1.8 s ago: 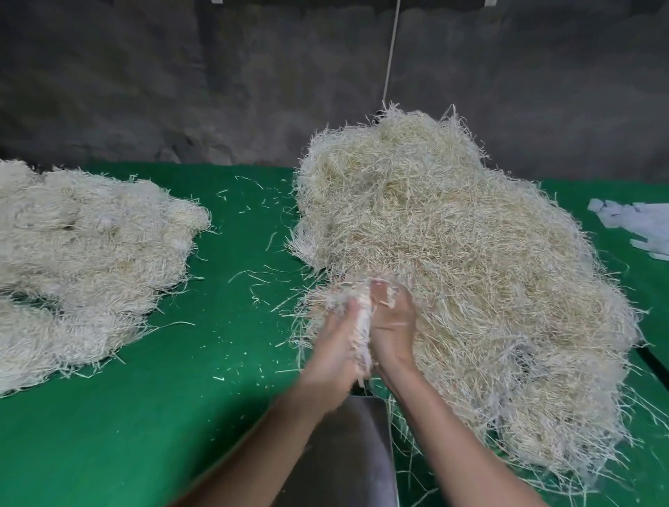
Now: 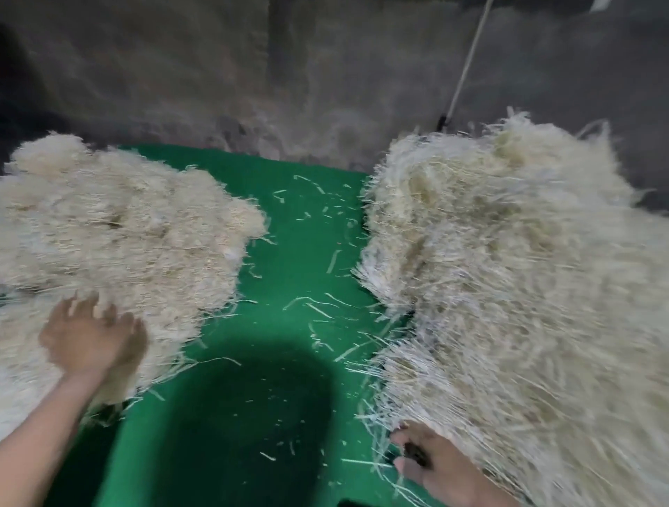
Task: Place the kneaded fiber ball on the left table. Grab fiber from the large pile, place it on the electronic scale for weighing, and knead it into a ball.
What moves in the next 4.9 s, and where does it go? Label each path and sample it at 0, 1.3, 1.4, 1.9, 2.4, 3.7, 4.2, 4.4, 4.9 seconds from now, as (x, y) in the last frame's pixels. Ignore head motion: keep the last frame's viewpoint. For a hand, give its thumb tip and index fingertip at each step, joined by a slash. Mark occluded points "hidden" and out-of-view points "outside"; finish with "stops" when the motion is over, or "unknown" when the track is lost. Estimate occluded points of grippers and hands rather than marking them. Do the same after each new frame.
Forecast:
pale fiber bundle: hidden outside outside outside (626, 388) (482, 269) (589, 316) (577, 371) outside

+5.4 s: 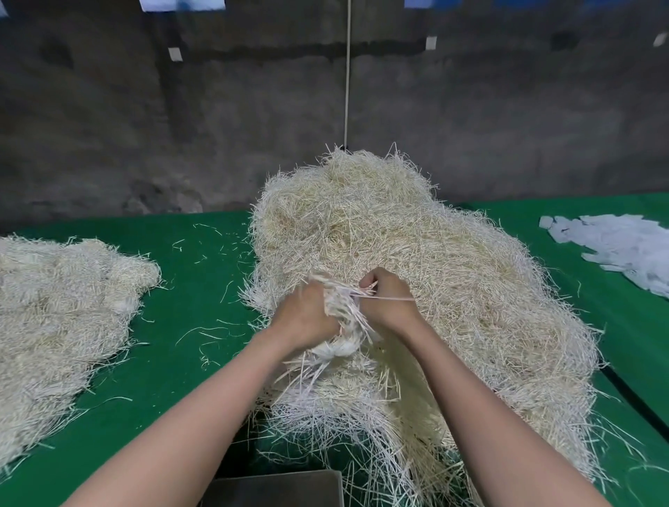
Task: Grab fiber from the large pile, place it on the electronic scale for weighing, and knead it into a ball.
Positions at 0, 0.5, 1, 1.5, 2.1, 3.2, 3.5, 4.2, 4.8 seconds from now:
pale fiber bundle: (340, 319) (299, 279) (312, 333) (237, 451) outside outside stops
left hand: (334, 324)/(335, 281) (288, 252)/(291, 244) (300, 305)/(306, 294) (220, 444)/(211, 381) outside/(225, 466) outside/(189, 492) outside/(192, 471) outside/(172, 481) (236, 440)/(242, 413)
right hand: (349, 295)/(358, 287) (404, 371)/(405, 385) (284, 368)/(320, 278) (266, 471)/(238, 392) outside/(298, 485) outside/(304, 462) outside/(285, 462) outside/(287, 456) (372, 423)/(370, 389)

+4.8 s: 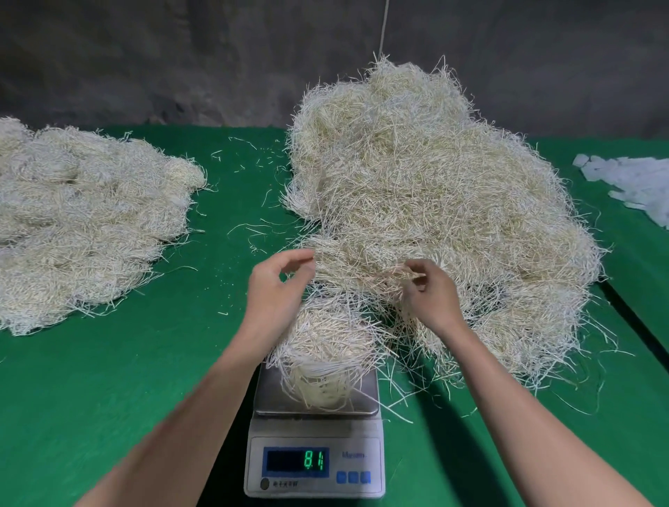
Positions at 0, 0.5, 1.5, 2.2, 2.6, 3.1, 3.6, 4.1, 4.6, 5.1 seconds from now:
small tuft of pale fiber: hidden (424, 241) (380, 210) (407, 181) (393, 163) (397, 184) (371, 206) (383, 188) (362, 192) (372, 180)
left hand: (314, 262)/(318, 245) (415, 251)/(409, 224) (392, 182)/(356, 183) (422, 165)/(404, 177) (404, 147)/(394, 165) (405, 157)/(405, 145) (346, 188)/(361, 168) (393, 181)/(393, 179) (396, 157)/(377, 162) (392, 169)/(390, 173)
right hand: (405, 282)/(405, 259) (433, 211)/(431, 214) (420, 243)/(428, 220) (392, 202)/(404, 172) (422, 263)/(416, 246) (399, 232)/(399, 223) (424, 266)/(422, 250) (388, 204)/(387, 195) (428, 271)/(425, 271) (401, 217)/(415, 175)

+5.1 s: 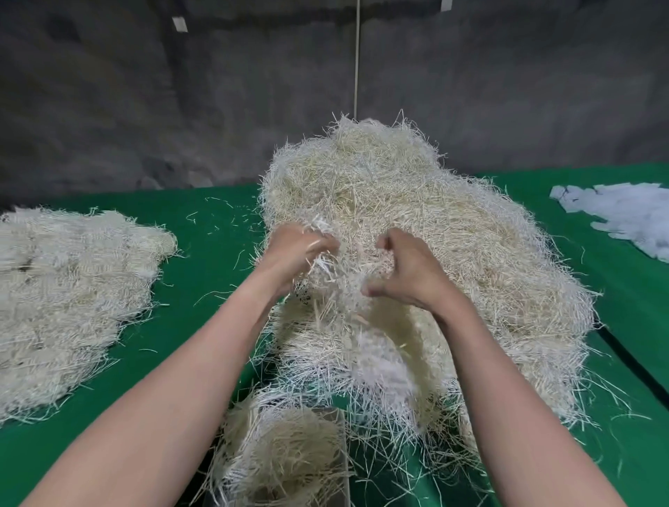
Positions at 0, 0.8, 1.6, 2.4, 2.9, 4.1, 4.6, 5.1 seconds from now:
pale fiber bundle: (284, 457) (284, 457) (284, 457) (284, 457) (271, 474) (244, 505) (239, 487) (228, 457)
small tuft of pale fiber: (319, 256) (291, 271) (271, 353) (263, 436) hidden hidden hidden hidden
left hand: (339, 243)/(338, 247) (296, 276)/(296, 268) (257, 395)/(262, 326) (238, 423)/(231, 367) (275, 465)/(256, 380) (238, 401)/(235, 371) (240, 393)/(236, 375) (220, 390)/(223, 368)
right hand: (356, 292)/(369, 244) (413, 369)/(384, 343) (275, 371)/(271, 341) (300, 428)/(281, 431) (294, 432)/(271, 439) (281, 406)/(269, 367) outside/(235, 428) (236, 432)/(228, 394)

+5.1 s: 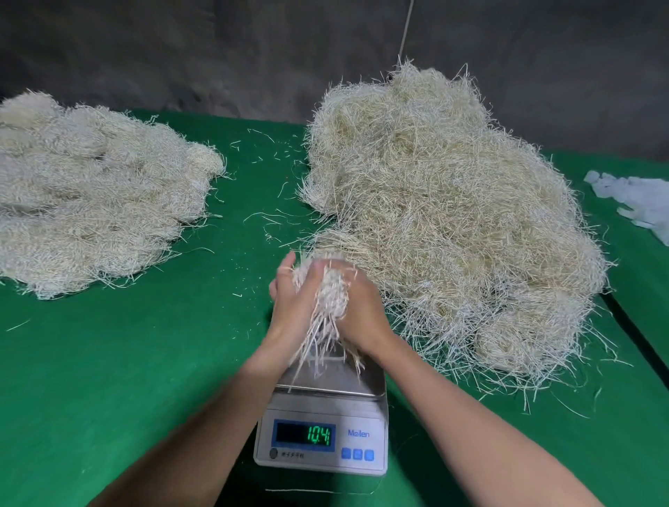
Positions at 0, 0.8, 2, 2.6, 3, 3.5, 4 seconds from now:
pale fiber bundle: (326, 301) (342, 265) (358, 270) (360, 258) (358, 251) (357, 253) (365, 261)
left hand: (319, 257)/(307, 251) (322, 229)/(333, 243) (343, 228)/(355, 242) (343, 222)/(355, 232) (345, 195)/(353, 216) (337, 216)/(354, 236) (341, 212)/(351, 242)
right hand: (318, 297)/(314, 268) (316, 220)/(338, 197) (357, 220)/(347, 227) (372, 223)/(362, 247) (338, 223)/(346, 191) (354, 234)/(355, 244) (375, 225)/(375, 250)

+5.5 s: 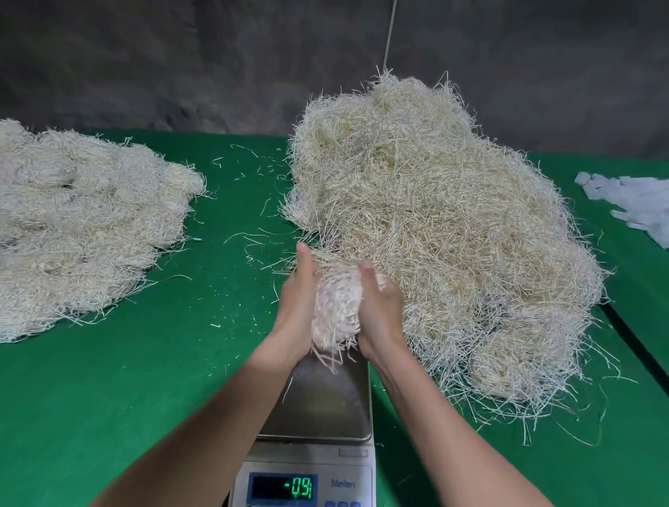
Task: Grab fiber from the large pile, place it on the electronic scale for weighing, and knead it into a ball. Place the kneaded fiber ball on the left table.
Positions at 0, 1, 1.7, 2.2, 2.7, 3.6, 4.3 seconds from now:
pale fiber bundle: (338, 306) (329, 294) (197, 235) hidden hidden hidden hidden
loose handful of pale fiber: hidden hidden hidden hidden hidden (408, 271) (462, 219)
left hand: (301, 241)/(324, 263) (329, 278)/(329, 291) (192, 242)/(185, 236) unknown
right hand: (357, 260)/(354, 267) (331, 266)/(340, 270) (255, 263)/(258, 270) unknown

